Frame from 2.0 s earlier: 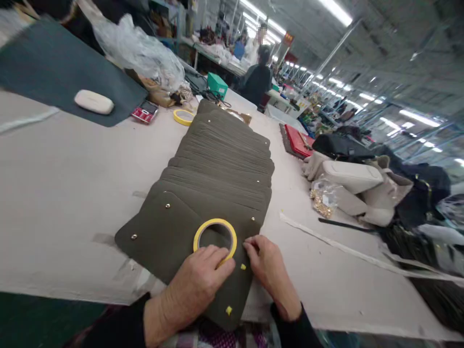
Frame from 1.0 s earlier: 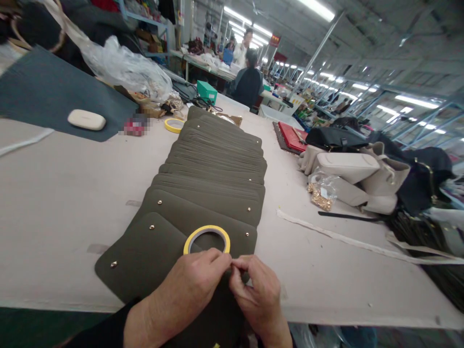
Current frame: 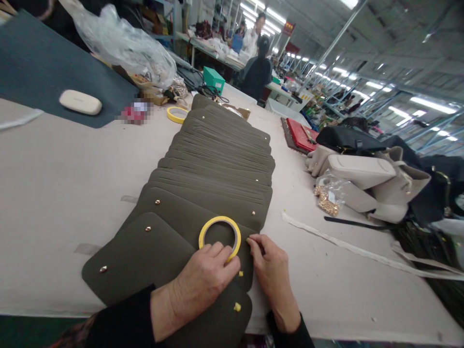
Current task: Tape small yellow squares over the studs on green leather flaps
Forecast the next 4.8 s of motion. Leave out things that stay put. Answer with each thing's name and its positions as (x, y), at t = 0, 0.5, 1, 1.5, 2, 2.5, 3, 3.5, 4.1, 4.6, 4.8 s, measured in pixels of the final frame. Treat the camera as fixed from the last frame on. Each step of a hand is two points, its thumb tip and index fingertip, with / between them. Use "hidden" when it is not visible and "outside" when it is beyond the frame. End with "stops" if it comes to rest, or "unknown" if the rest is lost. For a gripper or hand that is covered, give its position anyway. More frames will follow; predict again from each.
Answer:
yellow tape roll: (220, 239) (219, 240) (213, 247) (224, 237) (223, 245) (223, 243) (220, 234) (219, 235) (214, 230) (222, 235) (221, 239)
green leather flap: (141, 288) (141, 288) (141, 288) (139, 283) (125, 293) stops
left hand: (231, 264)/(230, 269) (231, 265)/(230, 269) (228, 267)/(228, 272) (239, 260)/(252, 248) (236, 272)/(243, 264) (239, 272)/(237, 279) (233, 260)/(231, 263) (231, 262)/(230, 264) (231, 247)/(232, 251) (235, 258)/(251, 235) (233, 259)/(245, 241)
right hand: (252, 241)/(250, 237) (252, 242)/(244, 241) (250, 244)/(245, 247) (259, 262)/(252, 254) (248, 273)/(239, 277) (248, 260)/(246, 267) (251, 247)/(248, 251) (257, 242)/(260, 237) (249, 245)/(245, 246) (251, 262)/(244, 250) (248, 265)/(238, 264)

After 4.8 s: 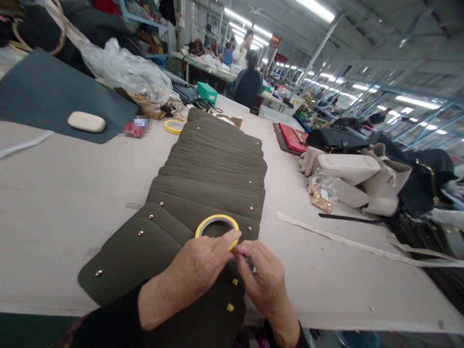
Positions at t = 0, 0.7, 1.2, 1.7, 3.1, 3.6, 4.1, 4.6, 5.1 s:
yellow tape roll: (218, 235) (218, 229) (219, 230) (220, 232) (221, 235) (219, 239) (216, 224) stops
left hand: (229, 252)/(239, 235) (233, 248)/(236, 256) (230, 253)/(231, 255) (230, 255)/(231, 258) (231, 256)/(242, 247) (233, 260)/(236, 269) (228, 246)/(226, 247) (225, 248)/(225, 251) (225, 248)/(225, 251)
right hand: (242, 256)/(233, 256) (242, 244)/(239, 250) (251, 232)/(248, 234) (256, 232)/(256, 228) (245, 257)/(236, 261) (248, 249)/(246, 254) (251, 241)/(250, 247) (248, 243)/(244, 245) (248, 247)/(243, 251)

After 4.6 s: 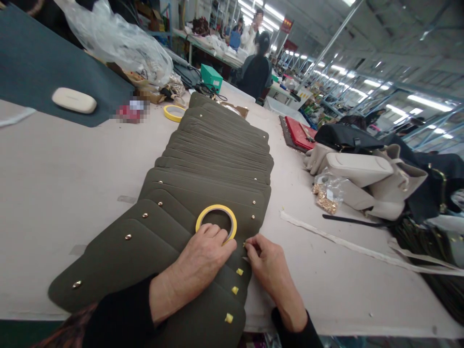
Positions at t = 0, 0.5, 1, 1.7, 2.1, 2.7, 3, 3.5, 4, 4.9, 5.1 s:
yellow tape roll: (216, 225) (215, 225) (220, 224) (222, 232) (229, 230) (220, 222) (219, 222) (218, 226) (222, 222) (221, 227) (224, 225)
left hand: (225, 250)/(226, 253) (225, 250)/(226, 253) (228, 248)/(233, 251) (237, 257)/(240, 257) (245, 251)/(243, 257) (231, 244)/(231, 248) (230, 245)/(230, 248) (232, 245)/(231, 247) (234, 242)/(235, 246) (234, 246)/(236, 251) (238, 246)/(238, 256)
right hand: (250, 245)/(245, 247) (250, 249)/(244, 252) (252, 247)/(245, 246) (250, 259)/(242, 262) (261, 233)/(259, 238) (253, 222)/(248, 224) (257, 220)/(259, 216) (252, 220)/(248, 220) (249, 250)/(244, 253) (251, 254)/(243, 254) (250, 245)/(247, 248)

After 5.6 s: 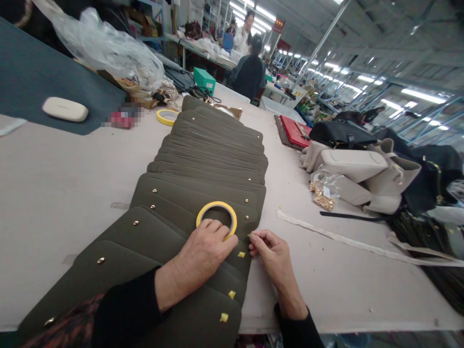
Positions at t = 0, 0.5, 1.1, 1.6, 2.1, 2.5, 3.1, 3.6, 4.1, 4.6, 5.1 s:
yellow tape roll: (217, 221) (215, 225) (215, 225) (218, 222) (220, 231) (219, 230) (221, 226) (219, 227) (216, 226) (218, 223) (219, 230)
left hand: (229, 245)/(228, 247) (225, 245)/(227, 250) (227, 245)/(227, 250) (227, 244)/(229, 250) (233, 252)/(245, 231) (233, 248)/(235, 253) (231, 250)/(231, 254) (230, 253)/(230, 255) (224, 247)/(228, 251) (232, 240)/(243, 234) (230, 249)/(240, 241)
right hand: (252, 236)/(250, 240) (245, 249)/(242, 254) (248, 253)/(242, 254) (243, 257)/(241, 270) (247, 254)/(237, 251) (249, 255)/(240, 255) (254, 238)/(252, 243) (251, 235)/(251, 227) (247, 238)/(242, 239) (244, 247)/(239, 247) (242, 249)/(235, 251)

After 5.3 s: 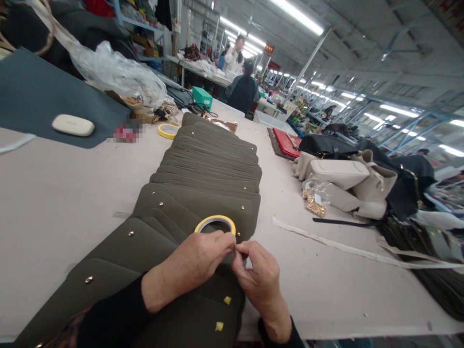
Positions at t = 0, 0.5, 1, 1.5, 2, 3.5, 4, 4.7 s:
yellow tape roll: (215, 233) (214, 228) (212, 228) (212, 222) (209, 221) (213, 226) (212, 227) (214, 222)
left hand: (227, 249)/(232, 252) (227, 246)/(226, 253) (222, 251)/(222, 255) (224, 243)/(223, 245) (219, 239)/(221, 243) (223, 245)/(223, 251) (223, 248)/(224, 251) (225, 241)/(227, 244)
right hand: (242, 252)/(234, 252) (246, 234)/(243, 238) (240, 233)/(236, 235) (239, 237)/(233, 237) (238, 243)/(233, 250) (243, 225)/(240, 228) (246, 224)/(246, 218) (241, 233)/(238, 234)

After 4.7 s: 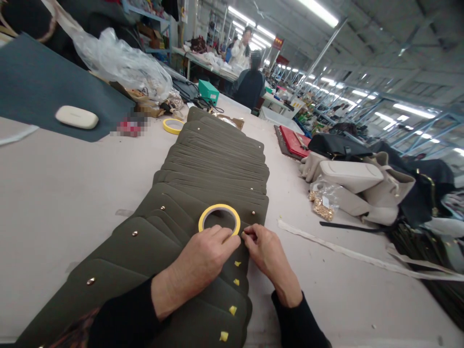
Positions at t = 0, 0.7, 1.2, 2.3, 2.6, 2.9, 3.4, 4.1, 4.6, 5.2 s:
yellow tape roll: (220, 223) (228, 231) (228, 229) (218, 224) (220, 225) (218, 225) (218, 226) (220, 225) (219, 226) (221, 231)
left hand: (230, 244)/(233, 247) (238, 251)/(248, 238) (242, 249)/(241, 255) (227, 248)/(232, 249) (229, 249)/(231, 251) (228, 250)/(230, 252) (229, 250)/(230, 253) (235, 244)/(249, 223) (231, 245)/(238, 245) (234, 248)/(235, 254)
right hand: (246, 235)/(243, 236) (250, 251)/(241, 253) (257, 240)/(255, 241) (253, 243)/(250, 246) (250, 239)/(246, 241) (254, 236)/(257, 227) (249, 240)/(246, 246) (253, 245)/(244, 241) (245, 247)/(238, 249) (253, 228)/(251, 233)

